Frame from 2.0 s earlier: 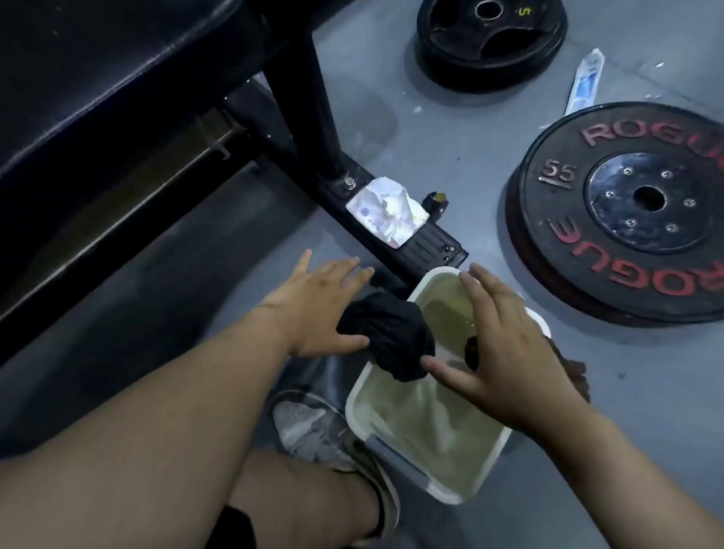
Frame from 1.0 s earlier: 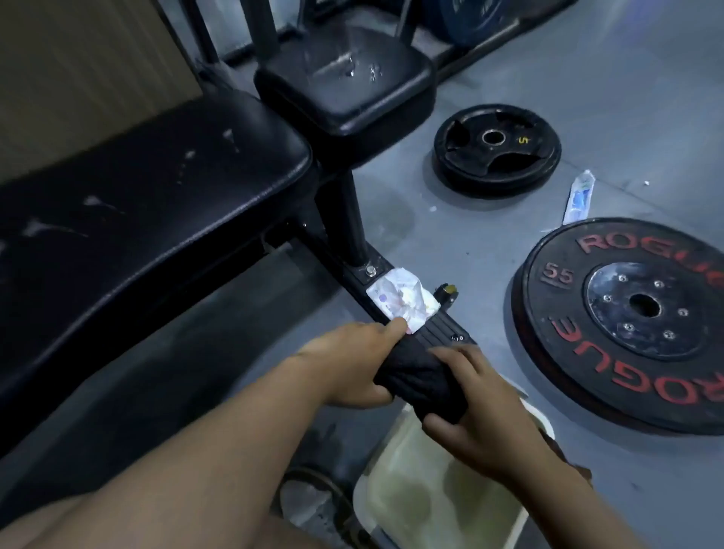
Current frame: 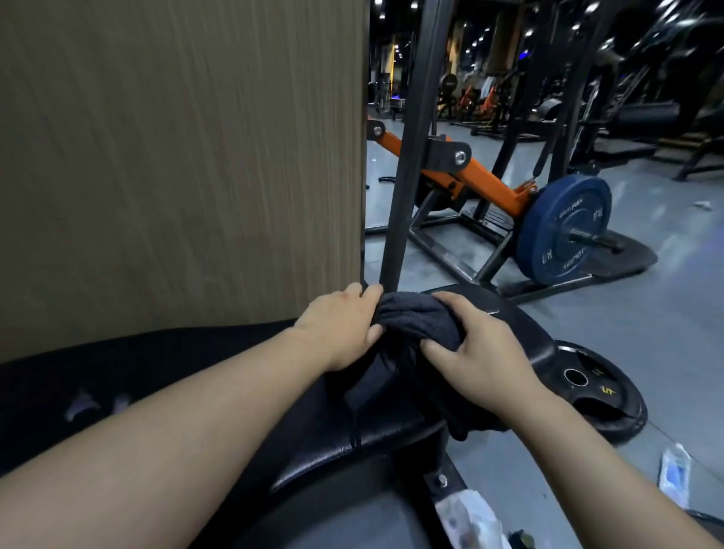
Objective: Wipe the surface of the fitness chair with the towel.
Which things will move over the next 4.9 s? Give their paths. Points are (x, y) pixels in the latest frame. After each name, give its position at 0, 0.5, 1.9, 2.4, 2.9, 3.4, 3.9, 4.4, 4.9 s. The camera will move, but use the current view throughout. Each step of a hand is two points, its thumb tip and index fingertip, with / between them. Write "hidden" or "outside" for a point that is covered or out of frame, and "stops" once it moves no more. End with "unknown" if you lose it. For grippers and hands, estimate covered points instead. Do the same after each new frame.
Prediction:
dark gray and yellow towel: (419, 328) (401, 358) (372, 360) (390, 366) (516, 332) (457, 323) (450, 291) (503, 322) (423, 318)
left hand: (387, 322)/(380, 288) (334, 343)/(362, 322) (313, 350)/(328, 332) (357, 355)/(359, 313) (421, 368)/(408, 321) (426, 380)/(417, 332) (427, 382)/(415, 333) (426, 381)/(415, 334) (428, 382)/(398, 321)
right hand: (426, 342)/(428, 297) (417, 359)/(429, 310) (351, 385)/(387, 320) (386, 389)/(390, 334) (507, 340)/(516, 298) (443, 334)/(452, 293) (443, 297)/(449, 267) (495, 334)/(506, 304) (416, 329)/(419, 293)

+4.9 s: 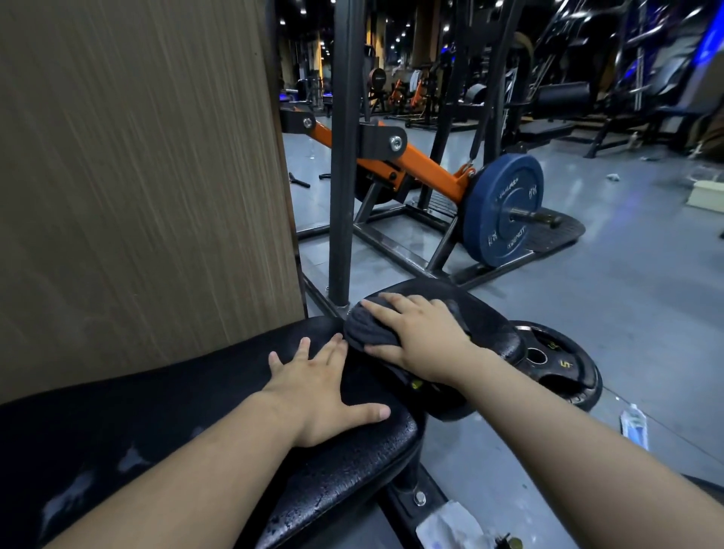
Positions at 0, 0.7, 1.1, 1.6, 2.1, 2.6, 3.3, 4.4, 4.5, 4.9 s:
dark gray and yellow towel: (373, 328) (377, 323) (361, 308) (360, 292) (411, 281) (464, 296) (476, 356) (402, 350) (393, 344) (399, 326)
right hand: (366, 344)/(366, 298) (400, 322)/(358, 297) (350, 320)/(349, 287) (347, 300)/(353, 291) (395, 277)/(396, 266) (457, 291)/(455, 275) (456, 383)/(467, 336) (375, 337)/(361, 293) (367, 332)/(351, 293) (383, 315)/(352, 290)

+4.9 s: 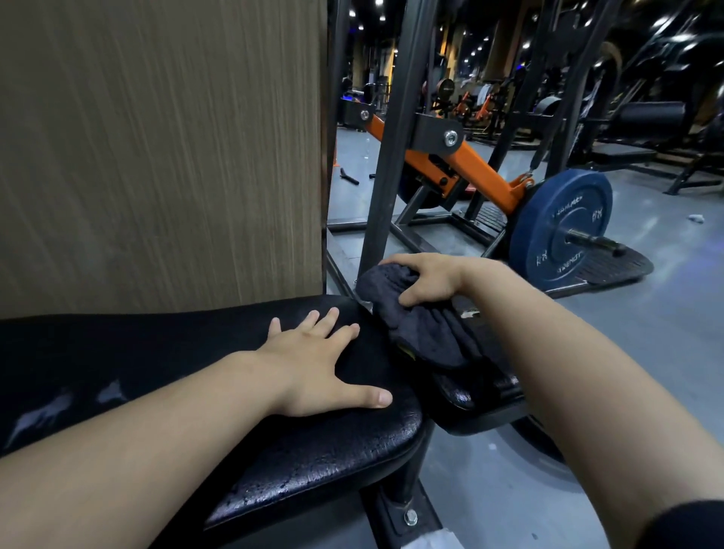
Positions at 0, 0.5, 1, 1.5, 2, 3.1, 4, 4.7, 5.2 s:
dark gray and yellow towel: (419, 319) (491, 314) (545, 366) (424, 408) (372, 404) (50, 453) outside outside (108, 377)
left hand: (387, 398)/(357, 323) (390, 399)/(357, 324) (392, 399)/(358, 324) (392, 397)/(357, 322) (211, 441)/(218, 351) outside unknown
right hand: (402, 303)/(374, 272) (491, 295)/(462, 269) (559, 372)/(541, 317) (440, 435)/(410, 352) (347, 369)/(328, 310) (6, 457)/(51, 338) outside outside (86, 371)/(115, 312)

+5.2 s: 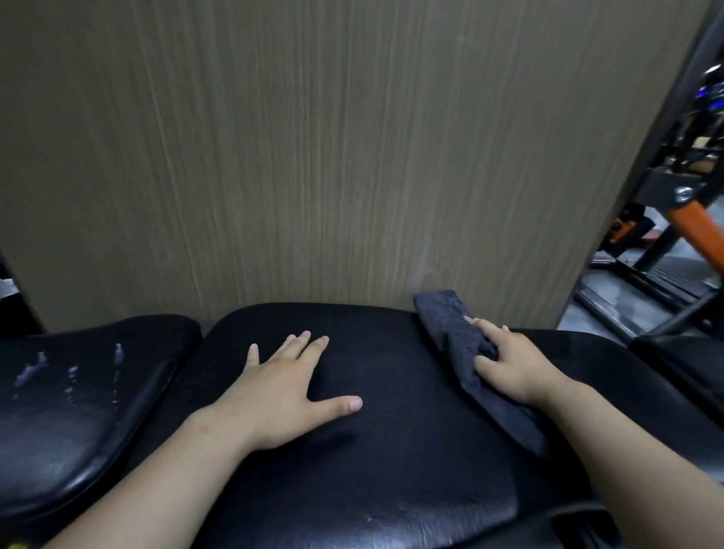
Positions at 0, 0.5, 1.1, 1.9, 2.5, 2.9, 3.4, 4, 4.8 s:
dark gray and yellow towel: (473, 364) (458, 336) (632, 373) (565, 499) (307, 537) (169, 515) (183, 439) (270, 328) (295, 303)
left hand: (359, 401)/(326, 332) (426, 392)/(392, 336) (425, 415)/(393, 353) (378, 464)/(350, 384) (198, 482)/(195, 395) (116, 429)/(111, 372) (107, 384)/(110, 342) (160, 365)/(160, 327) (265, 375)/(259, 333)
right hand: (477, 358)/(461, 319) (442, 339)/(445, 311) (624, 360)/(623, 337) (571, 527)/(564, 404) outside/(288, 435) (98, 531)/(139, 400) (127, 402)/(151, 334) (256, 303)/(216, 303) (292, 302)/(294, 289)

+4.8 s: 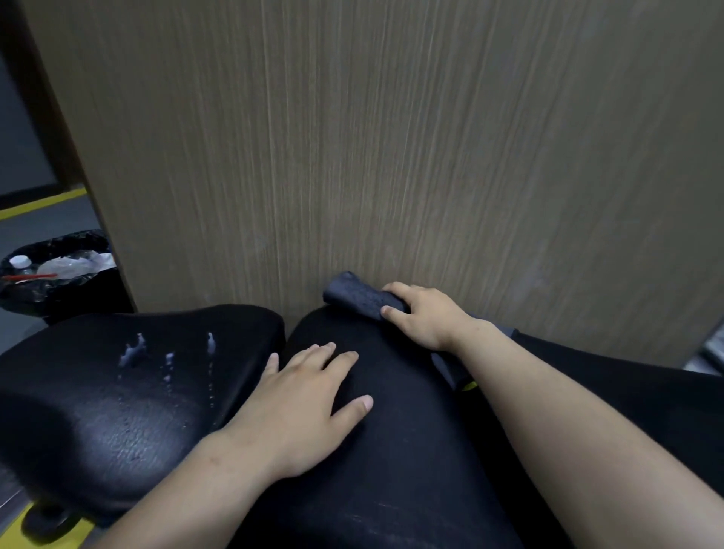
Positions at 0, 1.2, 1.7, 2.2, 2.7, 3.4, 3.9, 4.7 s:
dark gray and yellow towel: (385, 308) (676, 368) outside outside outside outside outside (265, 532)
left hand: (370, 393)/(358, 341) (660, 463)/(608, 392) (683, 469)/(633, 394) (684, 490)/(639, 408) (659, 508)/(613, 418) (491, 518)/(461, 432) (302, 490)/(302, 420) (141, 424)/(152, 373)
right hand: (383, 307)/(383, 292) (689, 365)/(681, 357) outside outside outside outside/(668, 477) outside/(417, 476) (188, 486)/(242, 370)

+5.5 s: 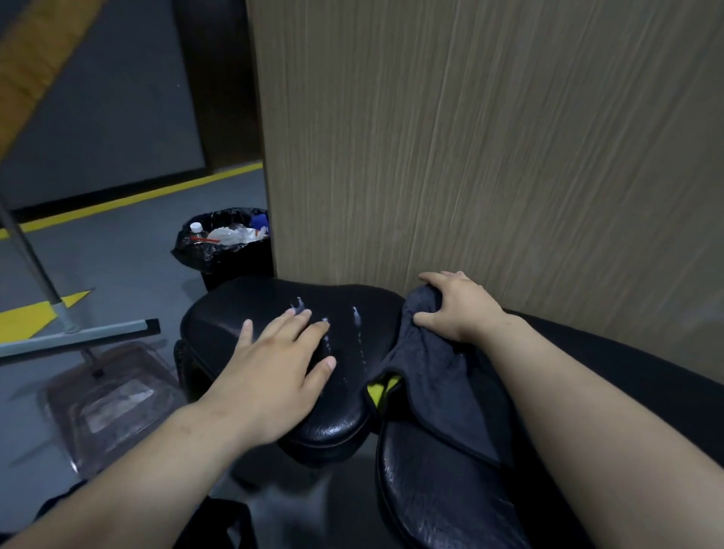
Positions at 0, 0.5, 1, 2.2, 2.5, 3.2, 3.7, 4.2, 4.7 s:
dark gray and yellow towel: (441, 374) (487, 422) (568, 428) (649, 489) (702, 485) (600, 459) (580, 446) (596, 477) (571, 447)
left hand: (332, 351)/(329, 310) (408, 363)/(401, 333) (566, 527)/(531, 509) (577, 479)/(572, 433) (598, 482)/(579, 413) (523, 465)/(531, 404) (506, 433)/(477, 410) (568, 509)/(543, 502) (541, 516)/(523, 437)
right hand: (411, 315)/(422, 274) (493, 380)/(470, 336) (558, 420)/(590, 441) outside outside (708, 486)/(688, 386) (652, 465)/(686, 468) (594, 452)/(613, 473) (546, 448)/(599, 369)

